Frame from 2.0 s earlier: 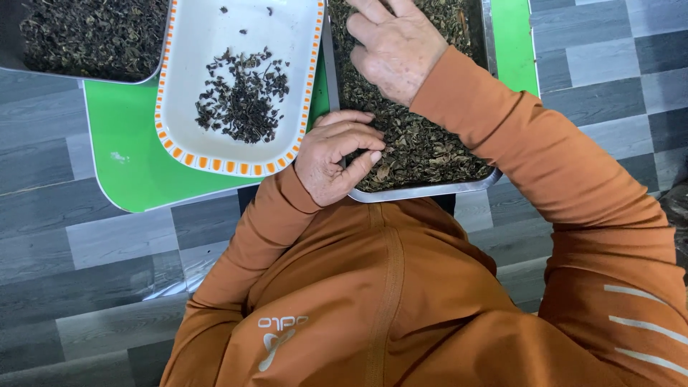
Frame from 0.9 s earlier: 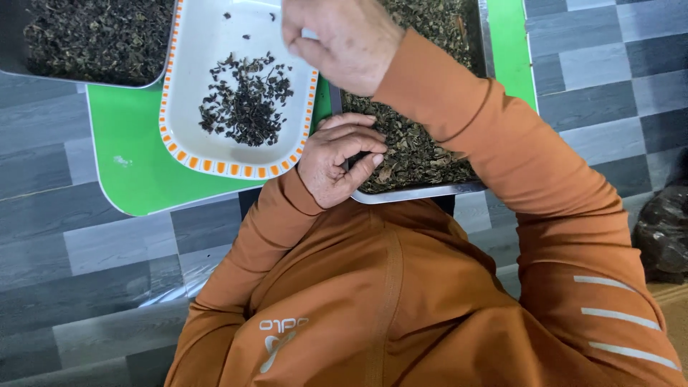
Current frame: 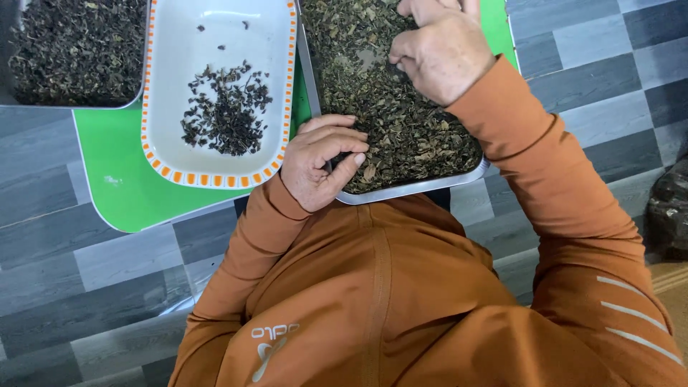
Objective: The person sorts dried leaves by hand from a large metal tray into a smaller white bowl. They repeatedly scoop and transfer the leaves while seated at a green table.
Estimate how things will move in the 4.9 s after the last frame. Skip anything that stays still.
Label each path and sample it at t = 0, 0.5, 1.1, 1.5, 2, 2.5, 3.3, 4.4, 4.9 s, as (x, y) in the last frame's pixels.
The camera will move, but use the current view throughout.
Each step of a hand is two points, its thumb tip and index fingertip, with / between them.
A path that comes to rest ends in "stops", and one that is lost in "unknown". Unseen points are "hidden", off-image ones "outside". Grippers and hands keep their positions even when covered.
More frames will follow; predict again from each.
right hand: (405, 54)/(394, 54) (395, 53)/(385, 51) (415, 46)/(400, 38) (412, 45)/(412, 50) (424, 40)/(419, 40) (427, 23)/(419, 27) (414, 40)/(407, 44) (402, 59)/(397, 58) (394, 62)/(396, 56)

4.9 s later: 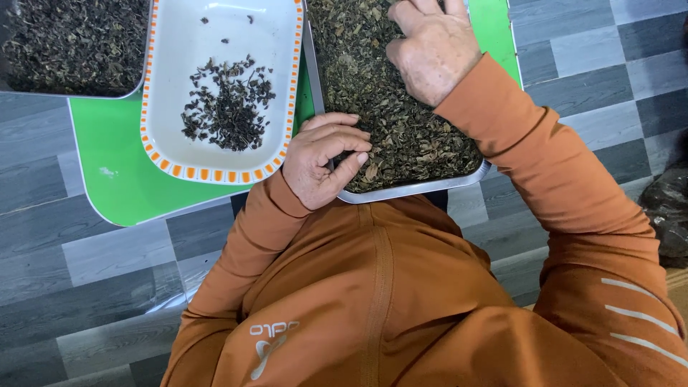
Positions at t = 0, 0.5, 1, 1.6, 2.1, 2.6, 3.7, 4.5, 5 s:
small dried leaf piece: hidden (411, 49) (389, 42) hidden hidden hidden hidden hidden hidden
left hand: (362, 158)/(366, 151) (360, 159)/(363, 152) (356, 160)/(359, 153) (352, 159)/(356, 152) (352, 161)/(354, 155) (359, 164)/(359, 154) (363, 173)/(360, 170) (357, 181)/(355, 176) (373, 161)/(377, 155)
right hand: (397, 61)/(399, 55) (417, 47)/(415, 44) (402, 44)/(395, 39) (255, 68)/(246, 68) (393, 84)/(369, 70) (395, 67)/(391, 63) (429, 70)/(395, 76) (435, 64)/(409, 62) (423, 62)/(391, 60)

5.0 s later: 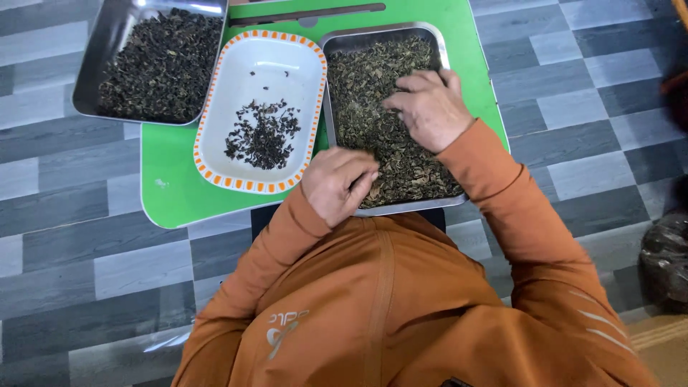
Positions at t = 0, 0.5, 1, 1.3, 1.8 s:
left hand: (372, 174)/(375, 169) (367, 149)/(374, 118) (369, 150)/(365, 111) (369, 155)/(373, 122) (368, 155)/(372, 123)
right hand: (413, 108)/(388, 106) (392, 122)/(389, 113) (390, 100)/(397, 100) (406, 88)/(400, 89) (412, 80)/(405, 85)

